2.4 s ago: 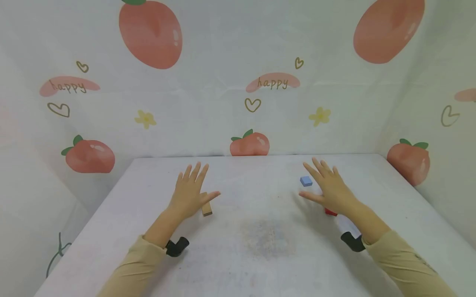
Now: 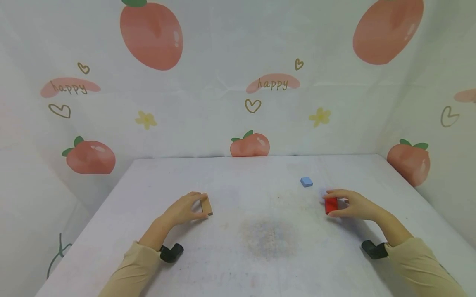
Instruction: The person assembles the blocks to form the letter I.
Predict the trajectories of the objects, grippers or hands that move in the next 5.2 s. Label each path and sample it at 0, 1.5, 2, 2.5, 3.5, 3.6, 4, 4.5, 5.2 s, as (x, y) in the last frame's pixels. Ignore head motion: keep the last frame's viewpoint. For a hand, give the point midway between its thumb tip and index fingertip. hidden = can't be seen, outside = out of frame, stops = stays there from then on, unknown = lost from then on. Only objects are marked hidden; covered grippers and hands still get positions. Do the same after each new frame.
tan wooden block: (206, 205) (212, 204) (219, 202) (225, 202) (234, 205) (235, 205) (237, 205) (241, 207) (247, 207)
left hand: (204, 207) (210, 207) (217, 205) (223, 207) (232, 208) (232, 208) (235, 209) (239, 210) (246, 211)

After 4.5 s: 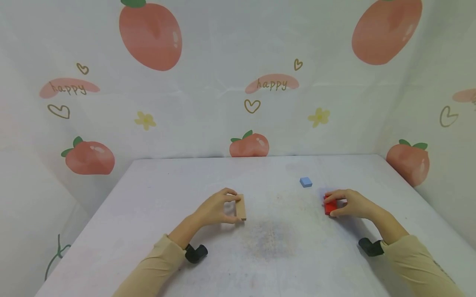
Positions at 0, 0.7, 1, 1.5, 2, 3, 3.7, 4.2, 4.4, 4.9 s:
tan wooden block: (240, 207) (247, 208) (249, 208) (252, 207) (256, 207) (262, 208) stops
left hand: (238, 210) (245, 211) (248, 211) (251, 211) (255, 211) (262, 211) stops

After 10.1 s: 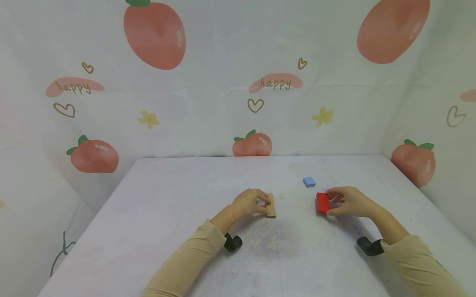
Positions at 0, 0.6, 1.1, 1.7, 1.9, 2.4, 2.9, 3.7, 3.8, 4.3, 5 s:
red rectangular block: (323, 203) (314, 202) (308, 204) (304, 205) (303, 206) (301, 207) (299, 208) (295, 210) (294, 211) (292, 213) (290, 215)
right hand: (325, 206) (316, 205) (311, 206) (306, 208) (305, 209) (303, 210) (301, 211) (296, 214) (296, 214) (294, 216) (292, 218)

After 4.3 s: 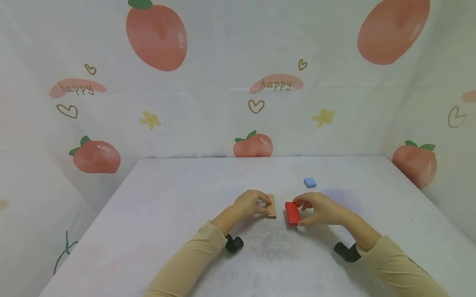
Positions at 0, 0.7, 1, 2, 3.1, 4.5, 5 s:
red rectangular block: (292, 214) (290, 215) (289, 217) (285, 221) (282, 225) (279, 229) (277, 230)

